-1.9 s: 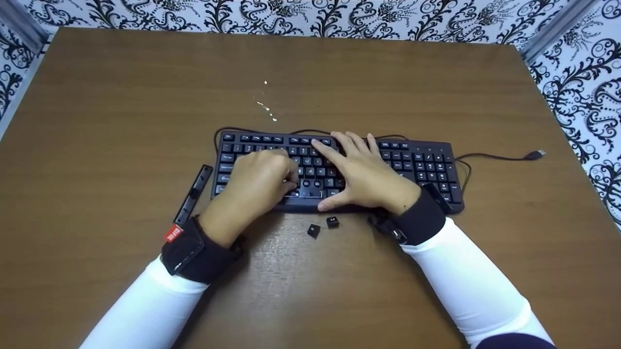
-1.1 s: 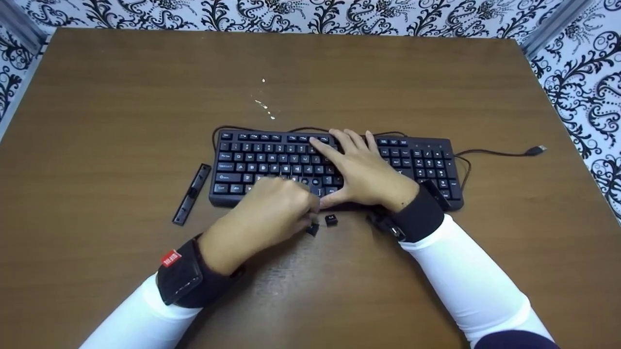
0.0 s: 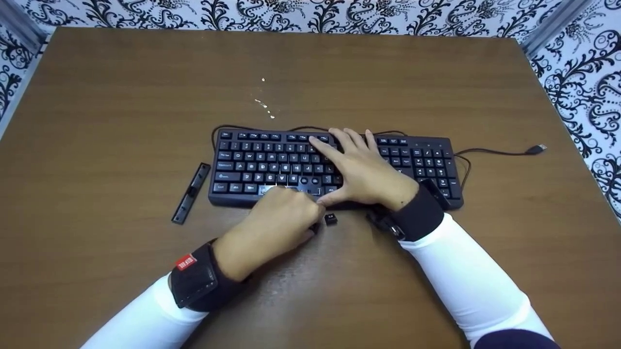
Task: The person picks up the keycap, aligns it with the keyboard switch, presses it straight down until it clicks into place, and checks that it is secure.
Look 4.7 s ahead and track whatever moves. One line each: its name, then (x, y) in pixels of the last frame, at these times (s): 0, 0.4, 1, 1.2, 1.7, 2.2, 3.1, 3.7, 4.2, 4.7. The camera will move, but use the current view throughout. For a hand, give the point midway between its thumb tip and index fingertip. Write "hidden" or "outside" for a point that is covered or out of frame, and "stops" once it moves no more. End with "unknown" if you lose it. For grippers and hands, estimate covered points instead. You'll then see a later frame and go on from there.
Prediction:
left hand: (316, 226) (311, 208) (308, 182) stops

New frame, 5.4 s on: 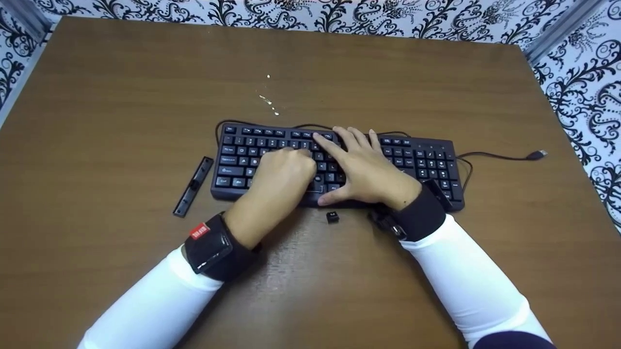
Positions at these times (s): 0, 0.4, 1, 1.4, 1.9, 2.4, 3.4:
left hand: (308, 171) (306, 172) (317, 179) (332, 196) (336, 212) stops

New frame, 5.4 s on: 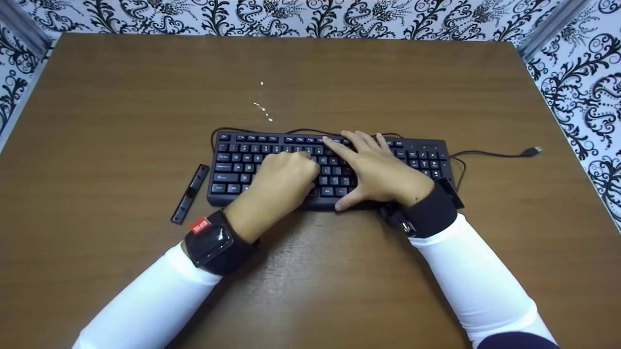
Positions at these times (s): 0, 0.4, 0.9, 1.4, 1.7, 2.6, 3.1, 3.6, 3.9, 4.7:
left hand: (314, 181) (314, 180) (312, 174) (313, 176) (310, 175) (302, 176) (249, 171) (202, 174) (192, 182) (195, 197)

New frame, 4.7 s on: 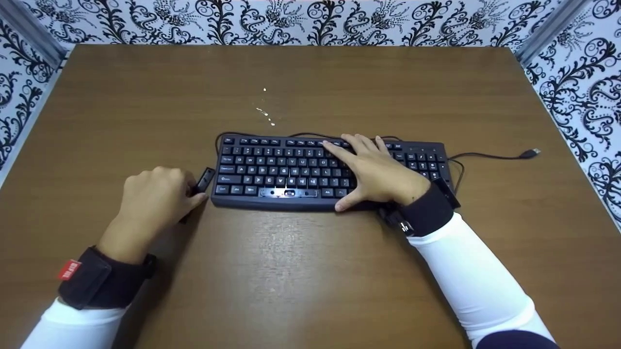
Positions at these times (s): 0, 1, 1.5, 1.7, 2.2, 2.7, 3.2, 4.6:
long black spacebar keycap: (195, 195) (190, 176) (208, 167) (214, 158) (252, 164) (274, 175) (279, 181) (290, 191)
left hand: (200, 198) (196, 178) (216, 165) (223, 159) (261, 170) (279, 179) (271, 184) (284, 195)

